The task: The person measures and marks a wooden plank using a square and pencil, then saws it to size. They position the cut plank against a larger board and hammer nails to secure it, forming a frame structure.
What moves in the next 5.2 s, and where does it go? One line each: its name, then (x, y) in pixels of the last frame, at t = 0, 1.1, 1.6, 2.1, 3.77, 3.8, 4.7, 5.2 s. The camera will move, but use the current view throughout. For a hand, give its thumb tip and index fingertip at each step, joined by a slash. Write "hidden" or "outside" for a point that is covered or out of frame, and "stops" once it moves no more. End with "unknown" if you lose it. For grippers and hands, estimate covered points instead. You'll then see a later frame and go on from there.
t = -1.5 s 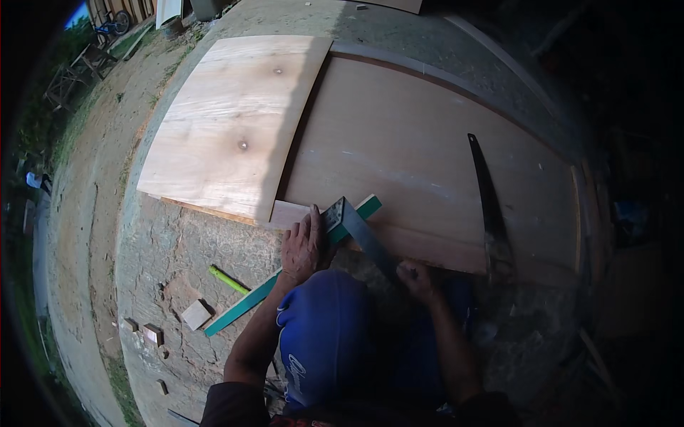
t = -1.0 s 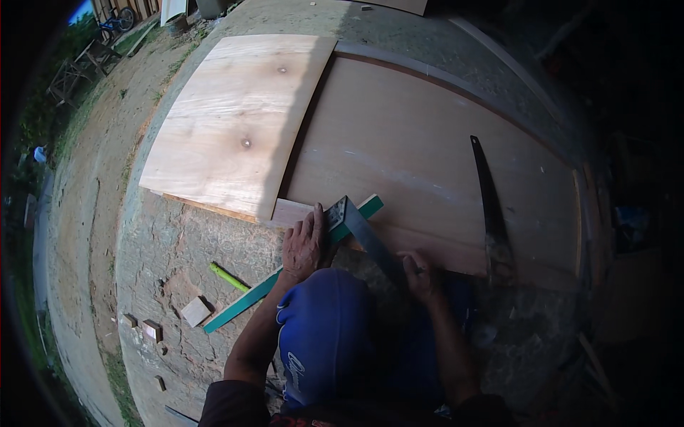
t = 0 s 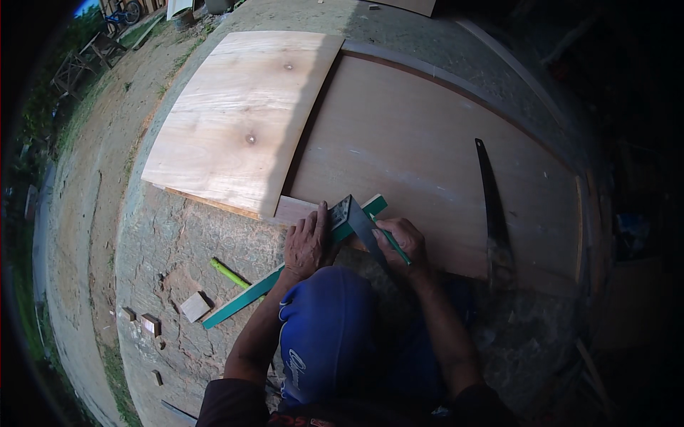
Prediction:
long wooden plank with green edge: (289, 268) (288, 268) (286, 259) (287, 259) (292, 254) (293, 254) (288, 255) (296, 253)
metal try square: (362, 226) (363, 228) (345, 218) (352, 216) (348, 209) (350, 209) (352, 211) (480, 179)
green pencil: (392, 241) (399, 274) (376, 261) (377, 250) (375, 202) (373, 200) (380, 249) (474, 192)
left hand: (340, 243)/(319, 201) (341, 242)/(320, 199) (314, 241)/(271, 209) (340, 244)/(319, 200) (339, 248)/(320, 206) (339, 248)/(320, 206) (339, 237)/(313, 196) (333, 235)/(321, 211)
right hand: (378, 232)/(381, 223) (387, 258)/(392, 244) (370, 249)/(373, 235) (381, 254)/(385, 241) (396, 237)/(400, 221) (396, 235)/(399, 220) (373, 257)/(384, 241) (471, 200)/(483, 192)

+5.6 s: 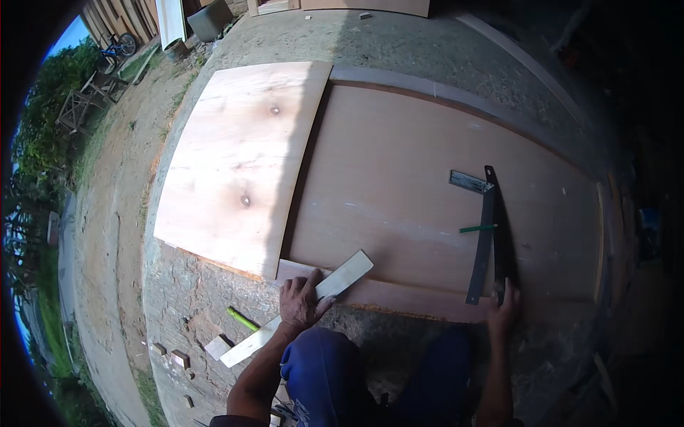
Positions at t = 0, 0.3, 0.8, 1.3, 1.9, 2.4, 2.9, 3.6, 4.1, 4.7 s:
long wooden plank with green edge: (297, 310) (290, 316) (290, 305) (289, 310) (300, 306) (314, 305) stops
hand saw: (503, 243) (498, 243) (530, 266) (519, 258) (409, 314) (420, 318) (433, 330) (432, 338) (433, 345) (423, 336)
left hand: (334, 299)/(318, 272) (334, 299)/(315, 269) (345, 283)/(340, 263) (349, 262)/(345, 252) (363, 262)/(350, 254) (382, 261)/(370, 252) (392, 263)/(382, 244) stops
right hand: (495, 297)/(509, 279) (487, 315)/(500, 296) (508, 326)/(530, 303) (519, 327)/(547, 291) (455, 374)/(460, 346) (454, 385)/(466, 360) (456, 395)/(471, 372) (458, 400)/(471, 377) (458, 404)/(473, 380) (446, 389)/(459, 361)

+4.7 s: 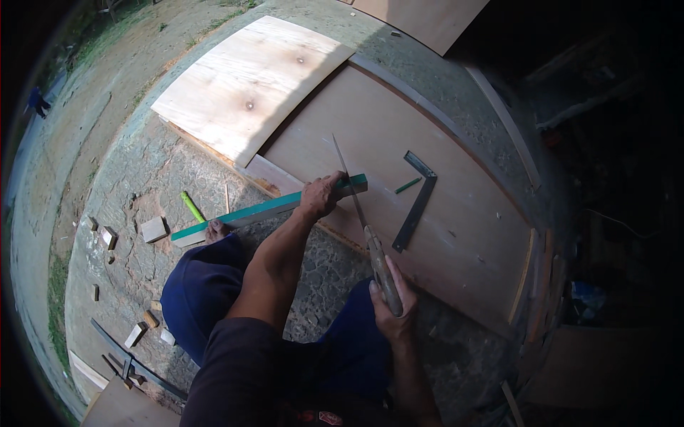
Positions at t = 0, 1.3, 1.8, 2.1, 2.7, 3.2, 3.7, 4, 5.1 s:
hand saw: (363, 221) (377, 258) (374, 263) (354, 188) (357, 220) (364, 236) (361, 235) (358, 200) (351, 202)
left hand: (341, 194)/(343, 179) (342, 203)/(332, 192) (340, 204)/(331, 192) (344, 201)/(334, 191) (338, 201)/(327, 191) (340, 200)/(328, 190) (338, 200)/(329, 189) (344, 205)/(336, 194) (338, 204)/(327, 194)
right hand: (374, 286)/(389, 258) (393, 347)/(410, 320) (394, 354)/(410, 328) (367, 244)/(381, 218) (371, 287)/(385, 262) (380, 306)/(392, 282) (378, 304)/(391, 281) (369, 255)/(382, 230) (361, 265)/(373, 240)

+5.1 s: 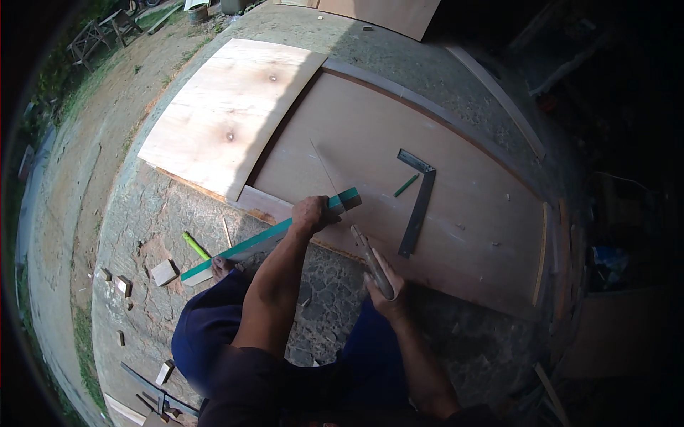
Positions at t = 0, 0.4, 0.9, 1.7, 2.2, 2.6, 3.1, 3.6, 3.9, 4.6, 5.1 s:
long wooden plank with green edge: (271, 236) (273, 236) (262, 233) (259, 231) (259, 231) (254, 237) (212, 118) (337, 174) (338, 174) (316, 146) (304, 125)
hand saw: (348, 217) (353, 220) (378, 274) (467, 238) (467, 246) stops
small wooden offcut with green edge: hidden hidden hidden (360, 188) (360, 188) (359, 192) (293, 267) hidden hidden hidden hidden
left hand: (337, 219)/(325, 211) (340, 219)/(325, 208) (330, 215)/(316, 204) (303, 211)/(290, 184) (258, 215)/(256, 190) (256, 250)/(251, 220) (207, 124)/(222, 112) (304, 86)/(327, 95) (318, 97)/(326, 102) (280, 178)/(275, 164) (257, 165)/(263, 161)
right hand: (366, 282)/(375, 255) (370, 282)/(381, 253) (409, 350)/(416, 324) (450, 292)/(452, 275) (444, 297)/(441, 275) (360, 202)/(367, 179) (284, 274)/(286, 251) (382, 289)/(347, 272) (392, 283)/(359, 266) (304, 202)/(323, 190) (282, 169)/(305, 162)

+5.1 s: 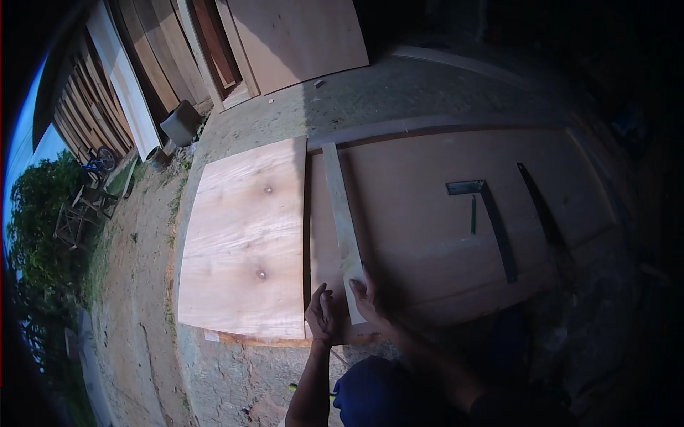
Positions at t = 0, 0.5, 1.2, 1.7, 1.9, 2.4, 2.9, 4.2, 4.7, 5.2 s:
left hand: (323, 293)/(324, 284) (328, 295)/(326, 286) (347, 322)/(335, 299) (340, 312)/(328, 292) (342, 300)/(334, 287) (342, 296)/(335, 286) (343, 294)/(335, 283) (352, 270)/(346, 280) (344, 281)/(332, 284) (352, 278)/(346, 281)
right hand: (351, 283)/(367, 262) (343, 275)/(357, 259) (346, 294)/(352, 273) (348, 290)/(352, 278) (344, 294)/(349, 280) (346, 294)/(351, 280) (346, 289)/(354, 276) (372, 320)/(367, 296) (363, 326)/(357, 305) (367, 323)/(362, 303)

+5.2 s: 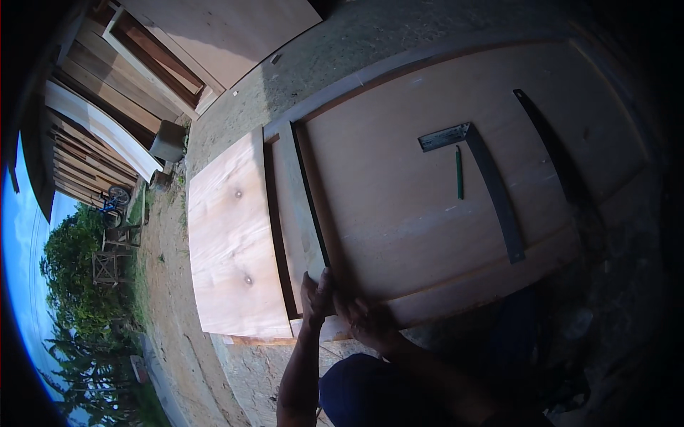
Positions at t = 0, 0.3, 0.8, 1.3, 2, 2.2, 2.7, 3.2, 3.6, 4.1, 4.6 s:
long wooden plank with green edge: (305, 213) (307, 224) (311, 220) (310, 223) (306, 259) (355, 319) (362, 354) (364, 318) (373, 302) (369, 360) (374, 361)
hand saw: (569, 174) (569, 174) (569, 174) (569, 174) (569, 174) (569, 174) (566, 172) (574, 180) (571, 208) (457, 341) (454, 356)
left hand: (326, 271)/(326, 271) (309, 279)/(322, 286) (331, 271)/(331, 267) (330, 272)/(330, 270) (329, 347)/(300, 323) (344, 403)/(326, 386) (353, 411)/(324, 393) (386, 334)/(341, 302) (379, 308)/(361, 291) (391, 287)/(390, 286) (390, 286)/(389, 288)
right hand: (349, 316)/(339, 296) (354, 313)/(340, 289) (359, 303)/(346, 280) (366, 295)/(358, 276) (374, 286)/(371, 265) (437, 279)/(431, 259) (580, 237)/(590, 210) (580, 243)/(583, 216) (585, 312)/(599, 255) (514, 376)/(515, 344) (512, 387)/(512, 362)

